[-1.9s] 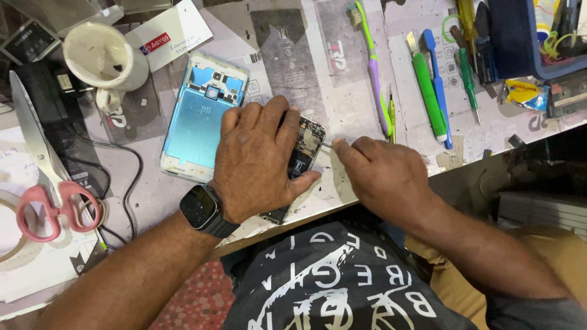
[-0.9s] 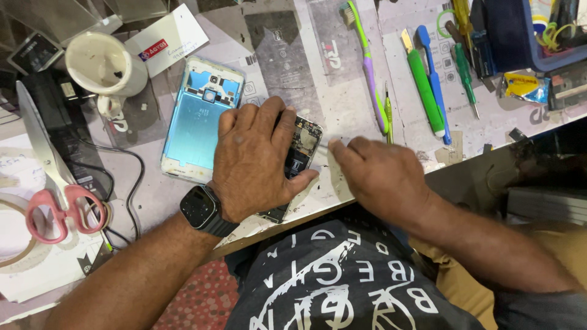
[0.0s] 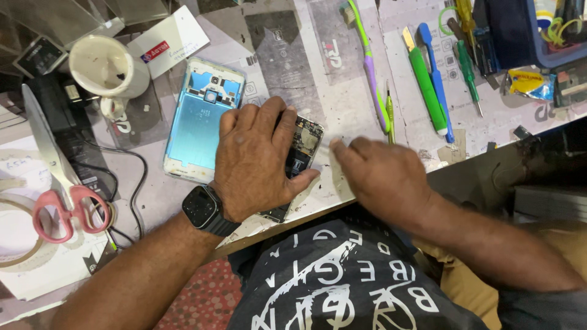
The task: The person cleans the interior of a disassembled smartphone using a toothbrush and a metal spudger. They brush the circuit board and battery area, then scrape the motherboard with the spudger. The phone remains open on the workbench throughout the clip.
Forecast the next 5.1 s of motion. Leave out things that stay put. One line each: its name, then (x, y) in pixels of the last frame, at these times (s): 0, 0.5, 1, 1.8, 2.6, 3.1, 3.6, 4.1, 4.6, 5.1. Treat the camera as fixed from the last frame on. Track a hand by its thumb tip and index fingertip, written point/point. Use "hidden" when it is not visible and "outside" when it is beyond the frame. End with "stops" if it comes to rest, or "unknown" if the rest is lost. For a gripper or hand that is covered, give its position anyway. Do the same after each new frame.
metal tweezers: (326, 147) (324, 152) (329, 144) (325, 149) (328, 145) (327, 151) (331, 144) (327, 149) (403, 87) (407, 98)
right hand: (350, 162)/(336, 143) (349, 162)/(336, 144) (348, 165)/(336, 145) (348, 166)/(334, 147) (349, 164)/(337, 146) (350, 164)/(338, 147) (350, 159)/(339, 143) (345, 162)/(335, 145) (392, 102)/(406, 100) (470, 86)/(480, 74)

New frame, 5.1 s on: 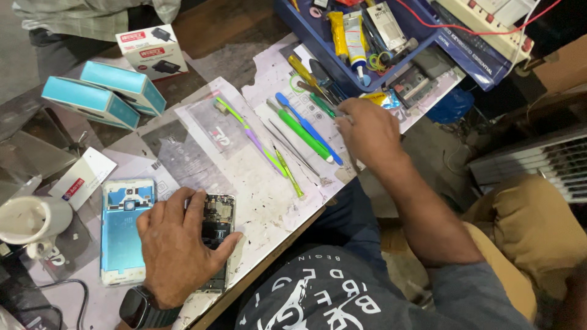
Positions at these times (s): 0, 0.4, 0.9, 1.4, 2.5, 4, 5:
opened smartphone with exposed circuit board: (214, 237) (214, 236) (216, 235) (217, 235) (227, 234) (230, 235) (223, 234)
flat dark metal spudger: (307, 88) (307, 88) (311, 92) (316, 96) (251, 186) (259, 167) (264, 177)
left hand: (238, 237)/(202, 194) (238, 235)/(202, 193) (238, 237)/(203, 193) (239, 235)/(205, 194) (246, 239)/(208, 192) (247, 246)/(214, 195) (239, 252)/(220, 202)
right hand: (339, 119)/(341, 109) (320, 99)/(317, 92) (313, 84)/(313, 85) (309, 60)/(307, 63) (248, 194)/(252, 184) (248, 198)/(251, 193) (256, 207)/(255, 204)

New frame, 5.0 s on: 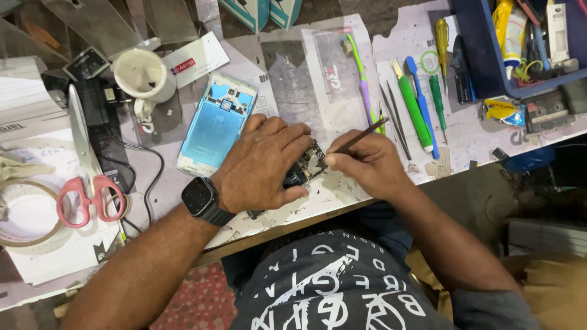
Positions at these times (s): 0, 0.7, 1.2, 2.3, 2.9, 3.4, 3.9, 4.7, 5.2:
flat dark metal spudger: (357, 138) (360, 162) (351, 129) (343, 124) (339, 131) (343, 135) (346, 135) (348, 132) (351, 129)
right hand: (331, 162)/(330, 159) (329, 173)/(328, 163) (326, 159)/(327, 151) (323, 159)/(324, 150) (320, 159)/(323, 150) (318, 159)/(324, 152) (319, 160)/(325, 154) (325, 157)/(329, 149) (325, 158)/(330, 151)

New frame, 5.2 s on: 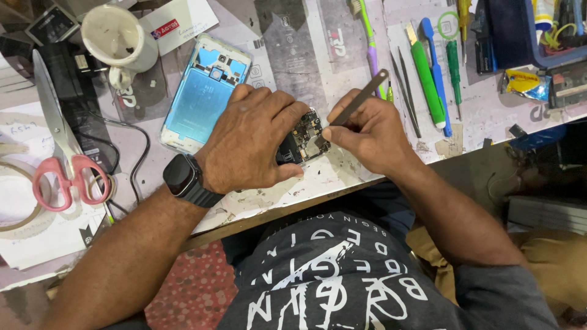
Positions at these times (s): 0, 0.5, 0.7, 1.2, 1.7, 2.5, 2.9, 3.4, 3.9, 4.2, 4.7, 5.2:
flat dark metal spudger: (356, 102) (352, 103) (352, 100) (349, 106) (348, 103) (360, 141) (355, 124) (360, 115) (363, 111) (361, 113) (363, 109) (365, 106)
right hand: (326, 134)/(332, 126) (325, 137)/(330, 128) (325, 138)/(330, 130) (324, 136)/(329, 130) (322, 136)/(325, 128) (336, 150)/(333, 141) (322, 144)/(327, 130) (327, 141)/(334, 118) (329, 140)/(337, 132) stops

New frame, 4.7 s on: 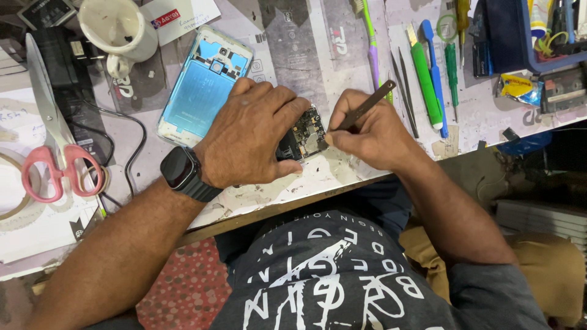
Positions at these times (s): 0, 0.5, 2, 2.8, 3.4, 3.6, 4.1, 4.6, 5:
flat dark metal spudger: (362, 108) (364, 105) (362, 109) (359, 113) (356, 115) (364, 111) (355, 118) (371, 137) (369, 133)
right hand: (329, 139)/(337, 131) (331, 137)/(337, 129) (330, 137)/(337, 129) (325, 140)/(333, 133) (320, 140)/(329, 134) (325, 138)/(333, 133) (323, 140)/(331, 131) (331, 145)/(334, 138) (341, 146)/(342, 138)

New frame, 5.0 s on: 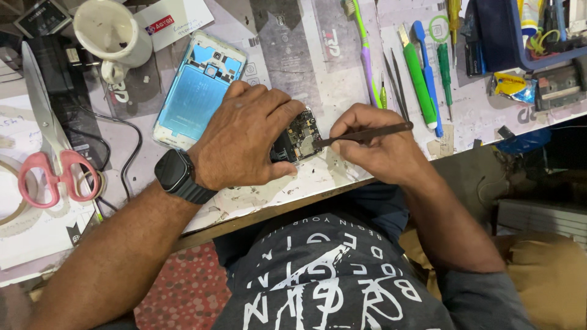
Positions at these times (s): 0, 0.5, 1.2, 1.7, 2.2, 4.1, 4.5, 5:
opened smartphone with exposed circuit board: (283, 147) (283, 147) (282, 146) (264, 144) (255, 136) (246, 130) (271, 142) (275, 146)
flat dark metal spudger: (364, 134) (356, 120) (356, 125) (330, 129) (346, 159) (324, 129) (357, 129) (366, 159)
left hand: (291, 177)/(300, 107) (291, 177)/(301, 106) (290, 175)/(301, 106) (277, 172)/(283, 110) (268, 166)/(274, 103) (261, 159)/(269, 105) (280, 175)/(287, 104) (281, 181)/(294, 105)
right hand: (337, 148)/(337, 139) (330, 137)/(333, 133) (323, 139)/(331, 137) (304, 146)/(310, 136) (328, 159)/(327, 150) (307, 124)/(301, 107) (339, 137)/(340, 126) (334, 163)/(333, 152)

